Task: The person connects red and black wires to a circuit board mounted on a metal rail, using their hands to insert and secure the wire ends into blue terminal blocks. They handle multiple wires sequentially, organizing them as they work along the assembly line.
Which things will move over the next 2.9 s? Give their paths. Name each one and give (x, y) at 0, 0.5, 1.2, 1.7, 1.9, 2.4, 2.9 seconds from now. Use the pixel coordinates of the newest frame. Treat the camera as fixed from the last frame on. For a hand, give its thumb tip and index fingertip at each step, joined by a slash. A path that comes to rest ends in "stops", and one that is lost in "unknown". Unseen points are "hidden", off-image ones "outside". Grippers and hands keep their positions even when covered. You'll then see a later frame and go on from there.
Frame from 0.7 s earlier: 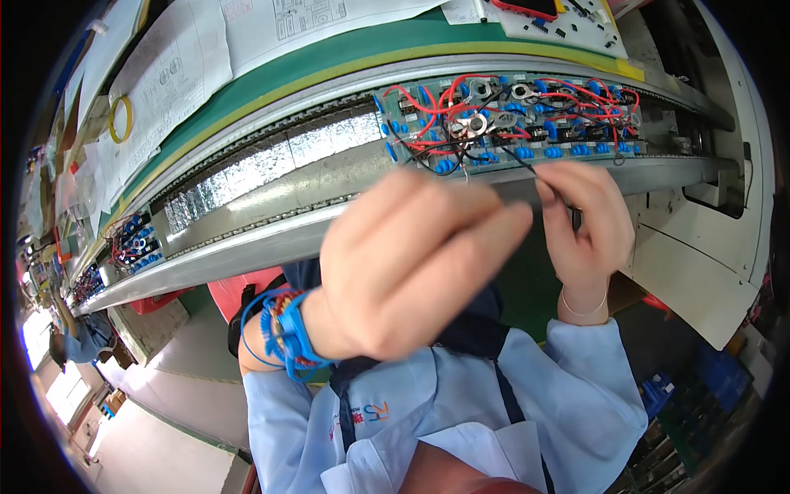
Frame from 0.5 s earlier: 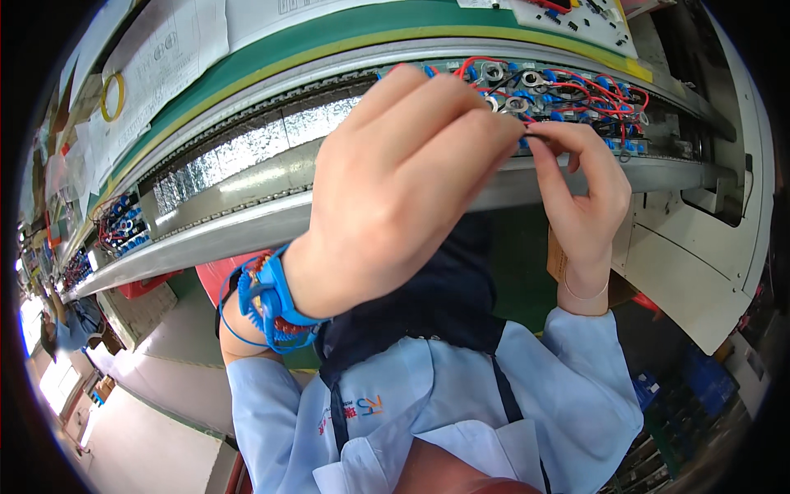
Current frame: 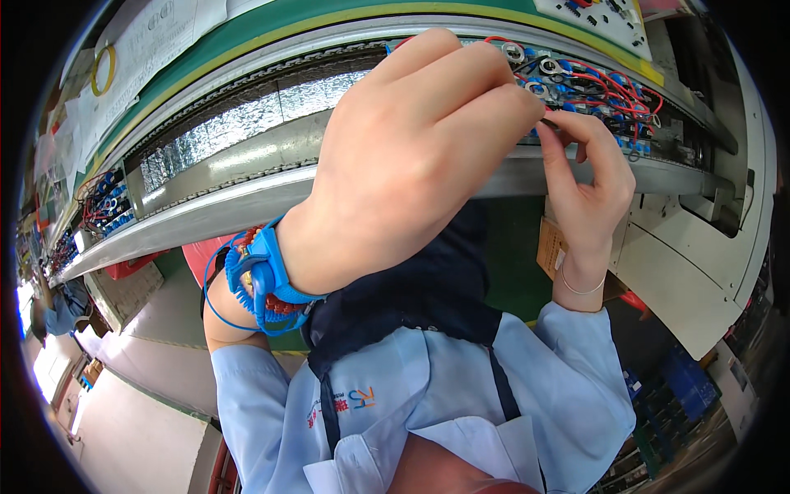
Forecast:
black wire with ring terminal: (546, 121) (543, 123) (503, 114) (489, 110) (479, 104) (462, 104) hidden
left hand: (501, 125)/(526, 102) (492, 122)/(520, 99) (435, 98)/(457, 79) (439, 104)/(463, 78) (425, 97)/(442, 58) (238, 9)/outside (226, 28)/(230, 12)
right hand: (541, 130)/(548, 118) (539, 129)/(545, 117) (534, 141)/(544, 128) (519, 134)/(527, 123) (514, 128)/(522, 117) (356, 238)/(352, 195) (306, 165)/(332, 103)

